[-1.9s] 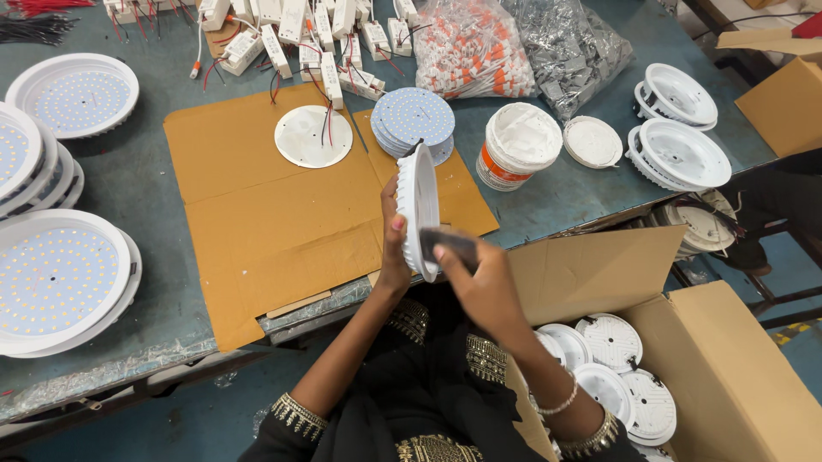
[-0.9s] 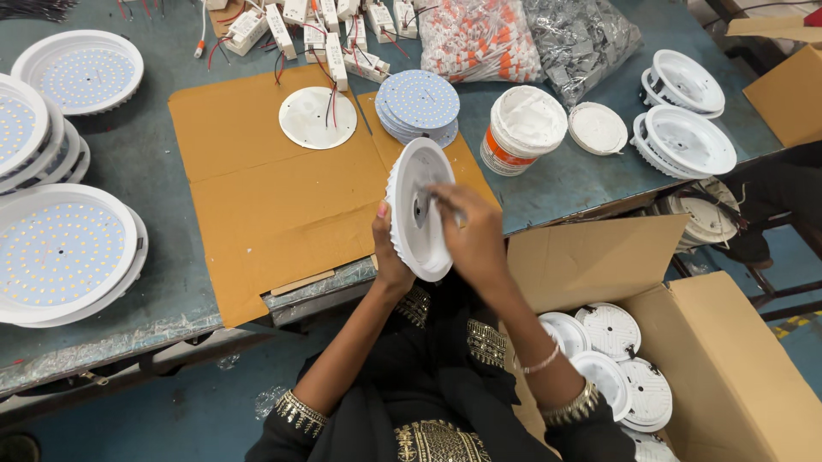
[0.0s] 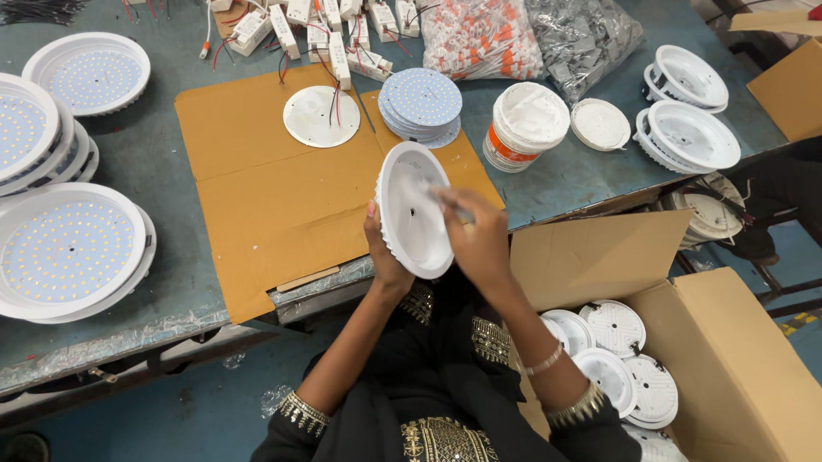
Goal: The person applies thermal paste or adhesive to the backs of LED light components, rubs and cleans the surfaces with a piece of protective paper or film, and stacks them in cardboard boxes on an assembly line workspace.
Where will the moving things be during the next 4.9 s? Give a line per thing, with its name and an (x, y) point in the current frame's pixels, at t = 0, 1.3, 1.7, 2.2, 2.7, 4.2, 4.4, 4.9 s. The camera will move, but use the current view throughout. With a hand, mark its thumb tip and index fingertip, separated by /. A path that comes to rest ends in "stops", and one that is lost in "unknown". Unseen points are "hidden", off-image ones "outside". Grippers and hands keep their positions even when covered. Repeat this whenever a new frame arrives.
round white lamp housing: (415, 210) (419, 211) (415, 205) (411, 206) (412, 205) (377, 176) stops
flat metal scraper: (443, 201) (444, 231) (427, 239) (399, 240) (452, 179) (467, 162) stops
round LED plate with pasted back: (321, 115) (321, 115) (321, 115) (321, 115) (321, 115) (316, 113) (319, 114) (314, 94)
left hand: (367, 209)/(402, 187) (363, 199)/(412, 181) (363, 208)/(398, 185) (352, 197)/(403, 183) (358, 190)/(406, 175) (290, 100)/(272, 91) (303, 99)/(292, 98) (299, 55)/(286, 57)
right hand: (443, 206)/(434, 188) (465, 237)/(445, 220) (427, 252)/(425, 218) (424, 251)/(390, 234) (465, 195)/(449, 175) (475, 165)/(471, 157) (473, 166)/(471, 158) (468, 165)/(465, 158)

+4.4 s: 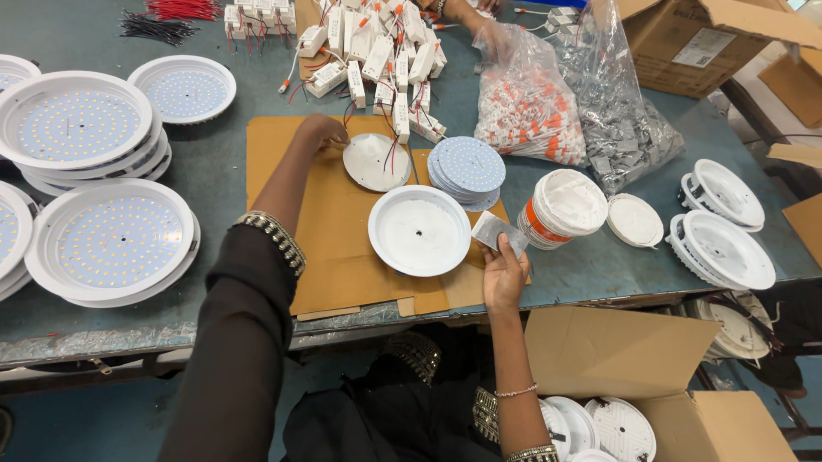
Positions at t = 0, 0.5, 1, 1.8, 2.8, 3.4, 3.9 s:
round white lamp housing: (419, 231) (419, 231) (419, 231) (412, 223) (200, 188) outside outside
round LED plate with pasted back: (376, 162) (379, 145) (416, 177) (415, 226) hidden outside outside
left hand: (364, 144)/(354, 141) (373, 108)/(361, 108) (411, 138)/(414, 138) (428, 268)/(415, 231) (175, 247)/(170, 214) outside outside
right hand: (506, 238)/(505, 230) (501, 236)/(499, 229) (497, 235)/(497, 226) (498, 231)/(499, 223) (512, 226)/(515, 213) stops

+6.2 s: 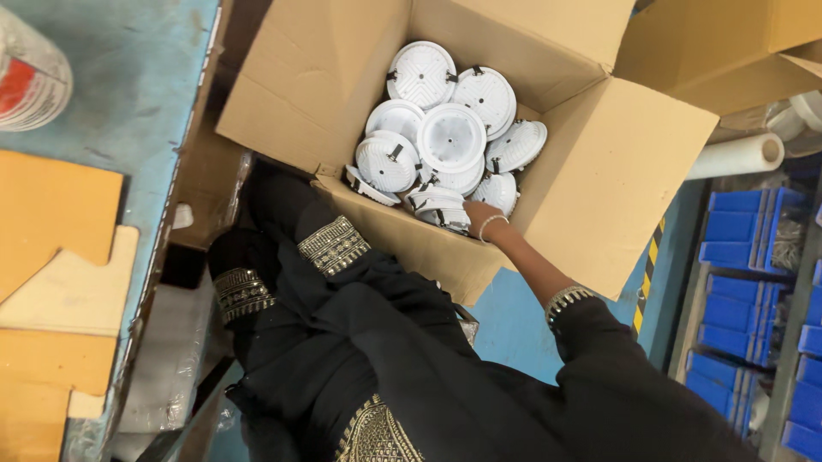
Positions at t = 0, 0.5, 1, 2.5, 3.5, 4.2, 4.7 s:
round white lamp housing: (438, 209) (477, 212) (469, 210) (334, 119) outside outside outside
right hand: (465, 227)/(462, 204) (450, 206)/(460, 199) (458, 220)/(443, 201) (372, 106)/(359, 81) outside outside (276, 129)/(274, 144)

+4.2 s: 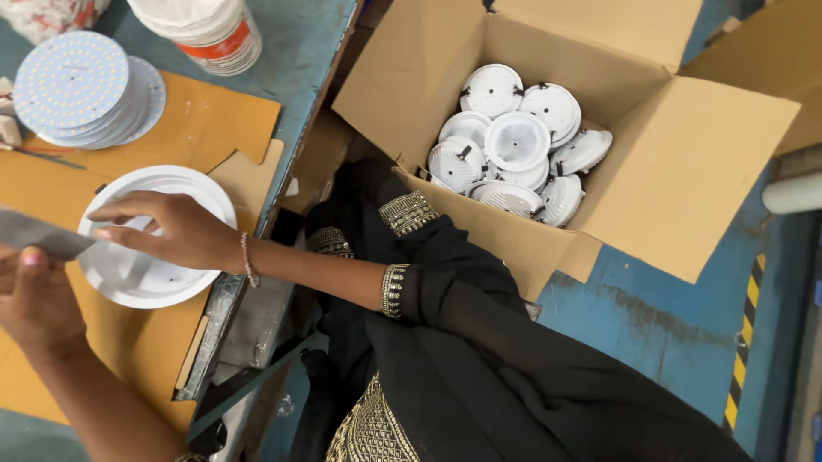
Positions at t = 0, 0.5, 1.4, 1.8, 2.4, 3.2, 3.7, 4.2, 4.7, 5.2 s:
flat metal scraper: (32, 235) outside outside (47, 200) (123, 176) (185, 148) (179, 129) (193, 159) (131, 179) (133, 177)
round white lamp housing: (157, 236) (157, 236) (157, 236) (157, 236) (157, 236) (148, 230) (110, 220) (92, 220) (77, 221) (65, 216)
left hand: (36, 249)/(39, 262) outside (16, 234)/(25, 249) (72, 228)/(73, 233) (67, 210)/(74, 205) (96, 218)/(110, 194) (55, 225)/(69, 195) (43, 216)/(52, 193) (38, 214)/(45, 177) (43, 208)/(49, 175)
right hand: (96, 232)/(88, 214) (389, 62)/(385, 74) (518, 31)/(504, 65) (295, 75)/(285, 84) (143, 198)/(126, 193) (191, 172)/(175, 168) (188, 138)/(179, 144) (200, 164)/(191, 148) (178, 192)/(132, 175) (193, 200)/(153, 199)

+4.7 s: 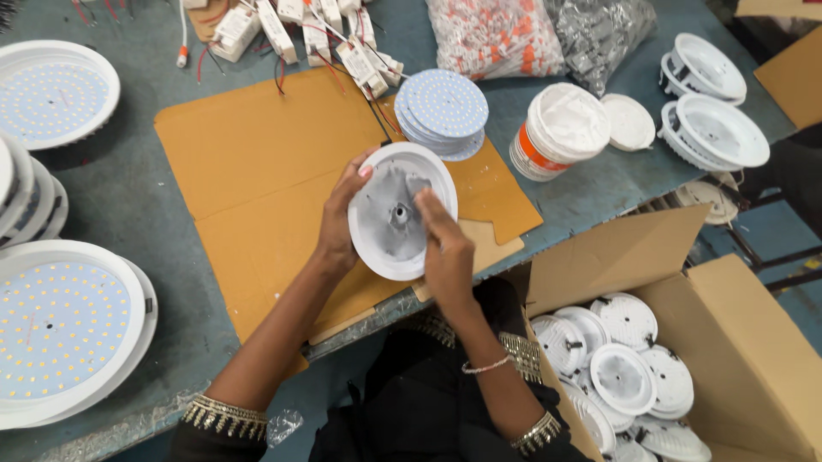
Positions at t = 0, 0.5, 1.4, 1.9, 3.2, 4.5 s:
flat metal scraper: (419, 196) (417, 195) (424, 228) (370, 201) (341, 231) (511, 208)
round white lamp housing: (401, 212) (399, 204) (392, 202) (392, 205) (363, 211) (390, 213)
left hand: (361, 173)/(378, 152) (368, 173)/(381, 152) (347, 160)/(372, 163) (338, 159)/(363, 164) (301, 173)/(328, 171) (332, 170)/(356, 153)
right hand: (433, 229)/(423, 196) (433, 241)/(413, 218) (446, 243)/(421, 226) (372, 216)/(373, 189) (349, 248)/(343, 224) (514, 215)/(515, 210)

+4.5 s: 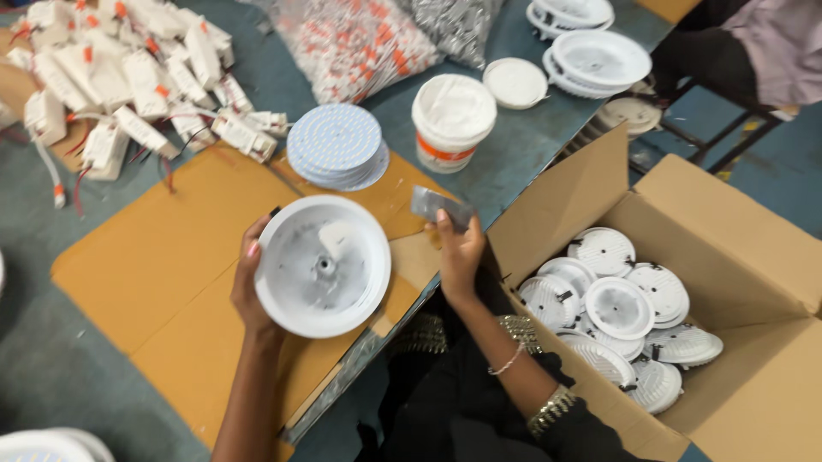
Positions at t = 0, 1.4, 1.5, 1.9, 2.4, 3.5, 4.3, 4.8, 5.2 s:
flat metal scraper: (441, 208) (460, 100) (463, 111) (451, 105) (451, 93) (463, 82) (481, 50) (350, 212) (338, 242)
left hand: (250, 248)/(272, 218) (263, 241)/(276, 213) (262, 240)/(276, 213) (263, 239)/(277, 214) (264, 237)/(279, 213) (270, 234)/(281, 210) (271, 234)/(281, 209) (270, 236)/(281, 209) (278, 242)/(283, 210)
right hand: (446, 213)/(446, 208) (469, 96)/(456, 85) (465, 106)/(449, 99) (441, 125)/(442, 113) (434, 90)/(443, 85) (453, 76)/(454, 58) (494, 50)/(486, 38) (363, 225)/(351, 199) (367, 282)/(338, 257)

